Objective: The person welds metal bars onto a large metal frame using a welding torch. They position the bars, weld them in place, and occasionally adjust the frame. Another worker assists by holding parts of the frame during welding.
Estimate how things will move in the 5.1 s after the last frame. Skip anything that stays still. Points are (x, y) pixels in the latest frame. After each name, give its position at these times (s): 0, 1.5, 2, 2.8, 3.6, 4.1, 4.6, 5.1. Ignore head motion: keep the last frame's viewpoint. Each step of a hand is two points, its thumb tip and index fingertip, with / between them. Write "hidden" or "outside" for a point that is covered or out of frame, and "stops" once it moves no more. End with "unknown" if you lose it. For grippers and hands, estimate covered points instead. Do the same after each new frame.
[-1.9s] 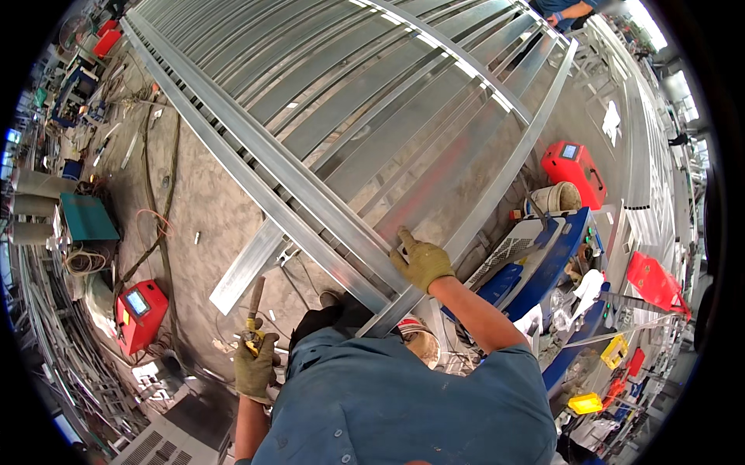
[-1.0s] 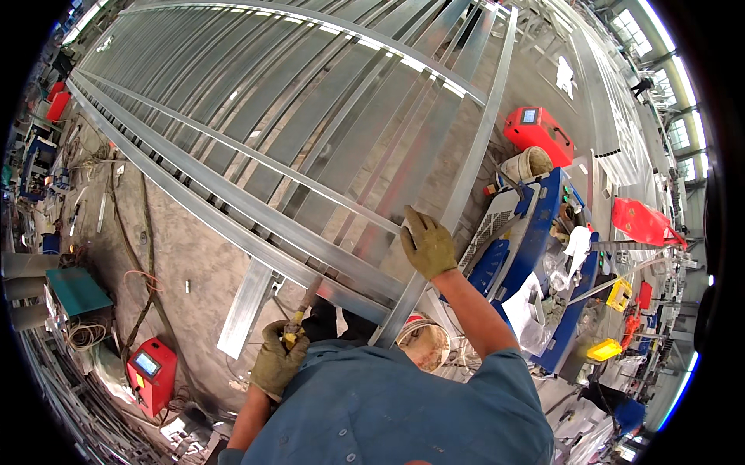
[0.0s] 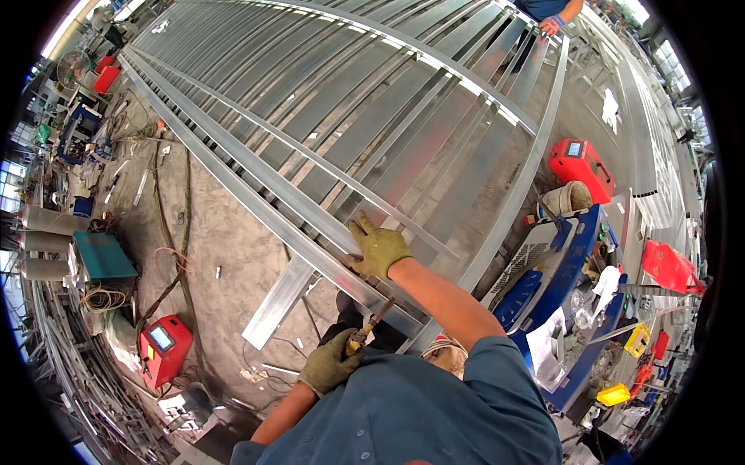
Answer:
welding torch with yellow and red handle: (359, 337) (396, 323) (397, 323) (397, 322) (382, 324) (393, 324) (396, 324) (320, 351)
left hand: (363, 352)/(354, 332) (404, 332)/(395, 328) (403, 333)/(395, 327) (403, 331)/(402, 326) (391, 331)/(386, 327) (403, 332)/(394, 333) (404, 334)/(407, 326) (328, 366)/(323, 352)

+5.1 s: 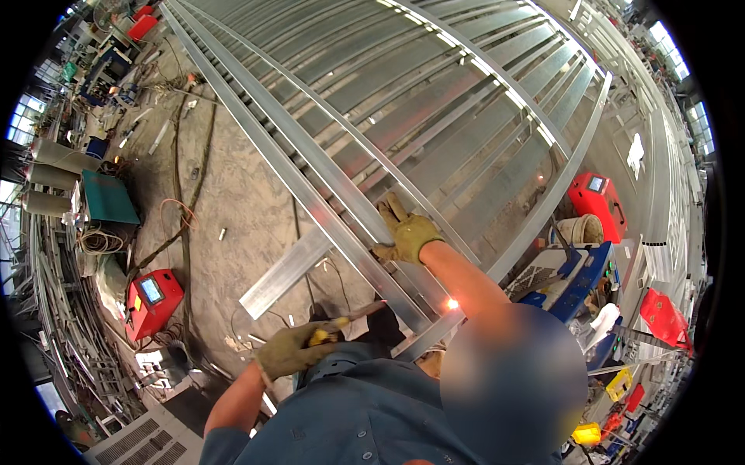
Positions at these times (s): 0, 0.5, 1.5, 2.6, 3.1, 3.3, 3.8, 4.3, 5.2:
welding torch with yellow and red handle: (326, 331) (87, 279) hidden (66, 49) (87, 32) (100, 24) (124, 10) (141, 9) outside
left hand: (331, 349)/(327, 334) (91, 286)/(94, 273) unknown
right hand: (378, 250)/(386, 204) (400, 241)/(412, 194) (295, 138)/(318, 128) (182, 26)/(191, 17) (174, 14)/(183, 7) stops

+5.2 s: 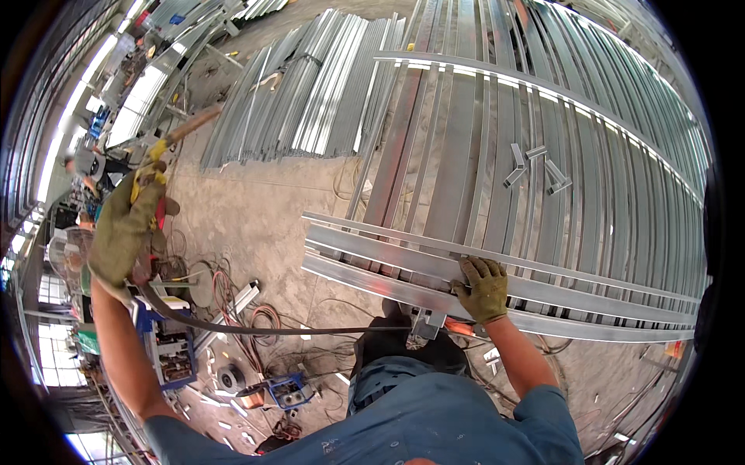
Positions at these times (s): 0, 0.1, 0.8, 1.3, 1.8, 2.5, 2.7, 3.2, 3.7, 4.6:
welding torch with yellow and red handle: (151, 172) (172, 150) (307, 199) (312, 198) stops
left hand: (155, 184)/(160, 178) (184, 159)/(184, 157) (307, 207)/(299, 211) (307, 206)/(308, 204) (310, 208)/(307, 208) stops

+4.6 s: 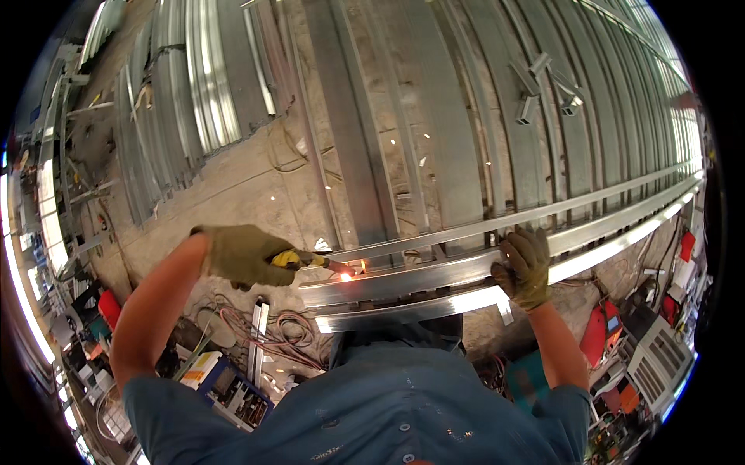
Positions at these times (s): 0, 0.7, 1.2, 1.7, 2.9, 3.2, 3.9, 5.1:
welding torch with yellow and red handle: (287, 258) (441, 336) (686, 338) hidden (665, 127) (662, 138) (657, 140) (665, 141)
left hand: (294, 280)/(285, 268) (451, 355)/(444, 335) unknown
right hand: (492, 266)/(503, 243) (496, 267)/(505, 246) (585, 368)/(583, 349) (671, 299)/(677, 273) (648, 212)/(664, 202) (647, 214)/(664, 203) (662, 204)/(669, 201) (671, 187)/(677, 194)

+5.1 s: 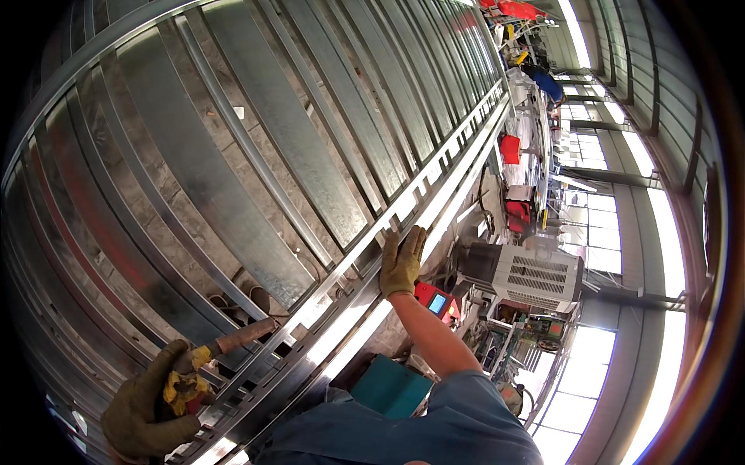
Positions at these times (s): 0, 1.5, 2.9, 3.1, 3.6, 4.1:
welding torch with yellow and red handle: (186, 384) (342, 267) (375, 243) (377, 245) (379, 243) (383, 241)
left hand: (196, 422)/(177, 346) (352, 308)/(328, 245) (375, 269)/(369, 225) (380, 268)/(367, 227) (377, 269)/(372, 224) (379, 266)/(373, 216)
right hand: (390, 239)/(418, 229) (423, 224)/(428, 221) (421, 226)/(429, 221) (411, 233)/(422, 229) (403, 236)/(424, 224) (418, 229)/(428, 219)

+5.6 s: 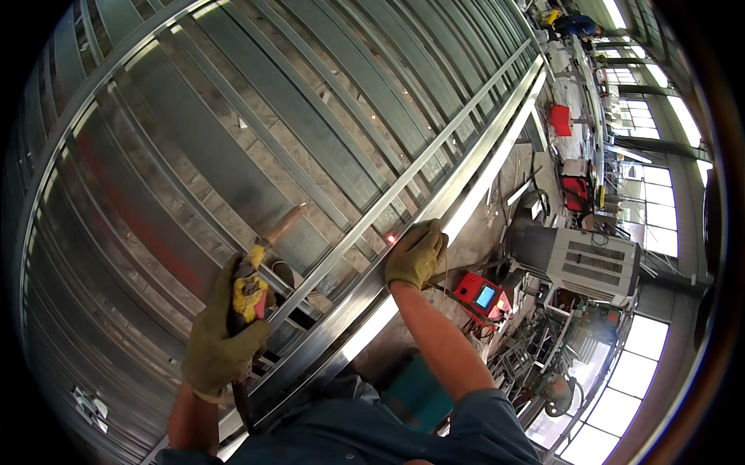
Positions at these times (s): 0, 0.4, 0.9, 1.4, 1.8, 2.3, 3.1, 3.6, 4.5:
welding torch with yellow and red handle: (249, 291) (221, 377) (203, 440) (191, 461) (191, 456) outside outside outside (189, 462)
left hand: (263, 326)/(239, 262) (239, 399)/(210, 364) (221, 441)/(195, 428) (204, 456)/(179, 453) (202, 453)/(184, 446) (200, 460)/(181, 456) outside/(190, 462) (204, 461)/(191, 455) (199, 455)/(191, 451)
right hand: (420, 227)/(434, 218) (405, 230)/(427, 214) (274, 423)/(253, 415) (249, 443)/(230, 443) (244, 443)/(226, 443) (249, 441)/(228, 438) (235, 460)/(227, 453) (237, 460)/(226, 454) unknown

